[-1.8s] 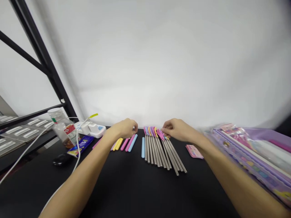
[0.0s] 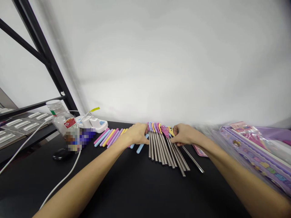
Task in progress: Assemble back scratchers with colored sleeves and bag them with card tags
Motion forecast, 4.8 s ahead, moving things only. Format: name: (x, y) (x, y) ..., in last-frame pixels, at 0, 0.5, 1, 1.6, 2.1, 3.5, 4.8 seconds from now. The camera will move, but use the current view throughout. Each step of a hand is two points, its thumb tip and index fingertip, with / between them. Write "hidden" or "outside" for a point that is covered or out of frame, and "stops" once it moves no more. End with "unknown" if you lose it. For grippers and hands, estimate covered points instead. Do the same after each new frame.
light blue handle sleeve: (142, 145) (145, 144) (153, 148) (149, 145) (147, 141) hidden (106, 115)
metal back scratcher with blue claw: (190, 155) (178, 141) (174, 120) (178, 117) (176, 123) (166, 131) (164, 125)
left hand: (147, 143)/(146, 134) (150, 140)/(152, 133) (157, 148)/(160, 143) (159, 143)/(157, 144) (161, 139)/(158, 139) (161, 135)/(155, 138) (157, 126)/(150, 125)
right hand: (175, 142)/(175, 137) (174, 137)/(176, 131) (175, 114)/(174, 112) (180, 115)/(180, 114) (170, 128)/(170, 125) (168, 133)/(170, 136) (173, 131)/(189, 132)

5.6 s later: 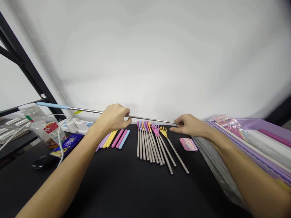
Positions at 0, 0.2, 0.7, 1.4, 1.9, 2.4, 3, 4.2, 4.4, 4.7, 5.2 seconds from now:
light blue handle sleeve: (53, 105) (49, 102) (94, 113) (137, 123) (133, 123) (128, 123) (143, 127) (82, 106) (79, 102) (92, 111) (109, 116)
metal back scratcher with blue claw: (139, 118) (140, 118) (152, 120) (156, 125) (153, 130) (155, 123) (157, 127) (142, 116) (144, 116) (149, 121) (153, 126)
left hand: (129, 117)/(126, 117) (135, 120)/(133, 119) (134, 120)/(131, 120) (137, 124)/(135, 124) (147, 136)/(141, 137) (138, 126)/(134, 129) (153, 129)/(151, 130) (129, 117)/(124, 115) (128, 115)/(125, 113) (137, 122)/(134, 123) (143, 127)/(137, 132)
right hand: (170, 129)/(184, 127) (164, 129)/(178, 128) (165, 127)/(178, 128) (161, 129)/(171, 132) (160, 131)/(165, 135) (166, 127)/(176, 130) (156, 131)/(167, 135) (170, 123)/(178, 129) (169, 125)/(179, 129) (158, 126)/(169, 129) (160, 127)/(166, 132)

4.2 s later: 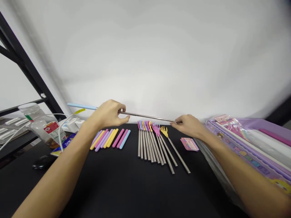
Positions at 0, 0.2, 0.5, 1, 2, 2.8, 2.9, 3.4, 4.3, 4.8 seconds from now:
light blue handle sleeve: (82, 106) (80, 102) (92, 111) (110, 116) (144, 125) (149, 132) (153, 133) (160, 138) (161, 146) (177, 139)
metal back scratcher with blue claw: (143, 116) (145, 115) (150, 121) (154, 125) (159, 126) (168, 130) (169, 131) (175, 133) (181, 122) (179, 112)
clear plastic bag: hidden hidden hidden hidden hidden hidden hidden hidden (183, 163) (209, 181)
left hand: (130, 116)/(125, 115) (130, 114)/(126, 112) (138, 122)/(135, 123) (144, 127)/(138, 131) (152, 129)/(151, 128) (158, 133)/(154, 133) (159, 135)/(154, 135) (165, 138)/(164, 137) (180, 134)/(179, 138) (174, 123)/(174, 135)
right hand: (171, 123)/(179, 129) (170, 125)/(180, 129) (159, 126)/(170, 129) (161, 127)/(167, 132) (160, 129)/(165, 127) (186, 128)/(183, 125) (193, 138)/(187, 129) (210, 135)/(208, 134) (172, 125)/(173, 119) (176, 114)/(177, 120)

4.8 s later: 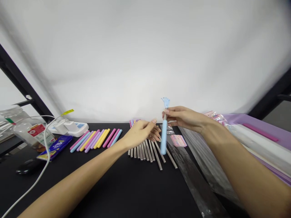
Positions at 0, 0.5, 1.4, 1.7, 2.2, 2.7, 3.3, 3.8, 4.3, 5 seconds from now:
light blue handle sleeve: (164, 137) (199, 134) (196, 144) (188, 140) (197, 136) (188, 132) (179, 127) (172, 128) (174, 129) (170, 137)
metal back scratcher with blue claw: (165, 111) (178, 111) (163, 121) (162, 115) (163, 119) (161, 124) (159, 129) (156, 126) (157, 128) (144, 120)
clear plastic bag: (190, 176) (191, 171) (164, 141) (152, 125) (122, 113) (122, 111) (120, 113) (121, 116) (120, 113) (130, 110)
left hand: (160, 121)/(161, 133) (172, 129)/(167, 122) (125, 108)/(127, 111) (125, 106)/(131, 111) (143, 122)/(135, 119) (142, 119)/(136, 121) (142, 117)/(134, 124) (144, 118)/(137, 124) (144, 119)/(138, 124) (152, 119)/(148, 121)
right hand: (162, 113)/(164, 119) (175, 113)/(180, 119) (160, 140)/(166, 128) (157, 134)/(168, 122) (164, 128)/(163, 127) unknown

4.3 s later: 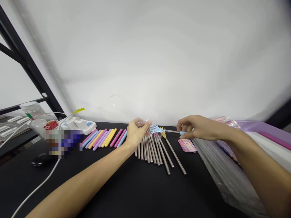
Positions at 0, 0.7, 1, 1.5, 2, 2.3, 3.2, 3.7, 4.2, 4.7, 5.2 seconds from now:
light blue handle sleeve: (184, 133) (181, 140) (169, 134) (157, 124) (156, 125) (159, 128) (161, 134) (170, 159) (165, 193) (168, 198) (168, 200)
metal back scratcher with blue claw: (166, 131) (154, 122) (145, 118) (139, 106) (145, 102) (149, 104) (152, 108) (153, 130) (159, 154) (162, 161) (161, 162)
clear plastic bag: (130, 113) (140, 111) (131, 109) (148, 116) (150, 113) (154, 116) (156, 117) (163, 146) (163, 175) (165, 179) (165, 180)
pink card tag: (187, 145) (187, 145) (187, 145) (187, 145) (187, 145) (187, 145) (187, 145) (187, 145) (187, 145) (182, 133) (170, 123)
left hand: (153, 121)/(146, 125) (162, 121)/(158, 123) (146, 114)/(144, 118) (162, 120)/(160, 123) (165, 126)/(161, 122) (166, 129)/(164, 125) (166, 145)/(164, 135) (148, 114)/(135, 100) (162, 135)/(158, 122) (165, 141)/(163, 131) (165, 143)/(162, 123)
right hand: (182, 138)/(181, 134) (164, 138)/(172, 128) (177, 150)/(172, 135) (164, 139)/(174, 131) (169, 136)/(175, 131) (174, 139)/(174, 131) (166, 143)/(165, 135) (176, 164)/(178, 159) (196, 153)/(185, 138) (186, 141)/(182, 131) (172, 128)/(176, 134)

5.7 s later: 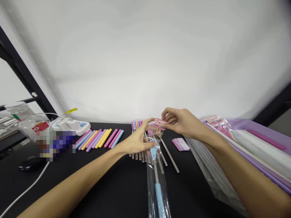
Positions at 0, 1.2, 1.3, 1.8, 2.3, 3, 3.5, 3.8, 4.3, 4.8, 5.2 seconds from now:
light blue handle sleeve: (160, 201) (154, 196) (156, 196) (155, 198) (154, 198) (155, 197) (154, 197) (153, 198) (154, 199) (194, 169) (256, 145)
metal back scratcher with blue claw: (155, 165) (153, 158) (153, 158) (155, 160) (154, 159) (154, 159) (154, 159) (154, 160) (154, 161) (167, 135) (218, 114)
clear plastic bag: (157, 180) (153, 177) (155, 177) (154, 179) (153, 179) (154, 178) (153, 178) (153, 179) (153, 180) (184, 159) (241, 134)
pink card tag: (159, 124) (156, 127) (156, 127) (157, 129) (155, 129) (154, 130) (157, 131) (158, 132) (156, 132) (156, 109) (213, 98)
left hand: (159, 144)/(156, 119) (159, 138)/(159, 126) (159, 137)/(160, 127) (161, 139)/(160, 132) (161, 138)/(160, 130) (160, 137)/(160, 131) (161, 139)/(161, 135) (161, 139)/(162, 136) (161, 140)/(162, 137) (161, 117)/(158, 111) (198, 116)/(186, 113)
right hand: (162, 126)/(163, 122) (160, 126)/(159, 125) (160, 127)/(159, 127) (158, 124)/(160, 126) (158, 126)/(158, 126) (158, 128)/(157, 123) (159, 125)/(158, 128) (159, 126)/(157, 130) (160, 130)/(160, 130) (170, 135)/(177, 133) (225, 126)/(225, 122)

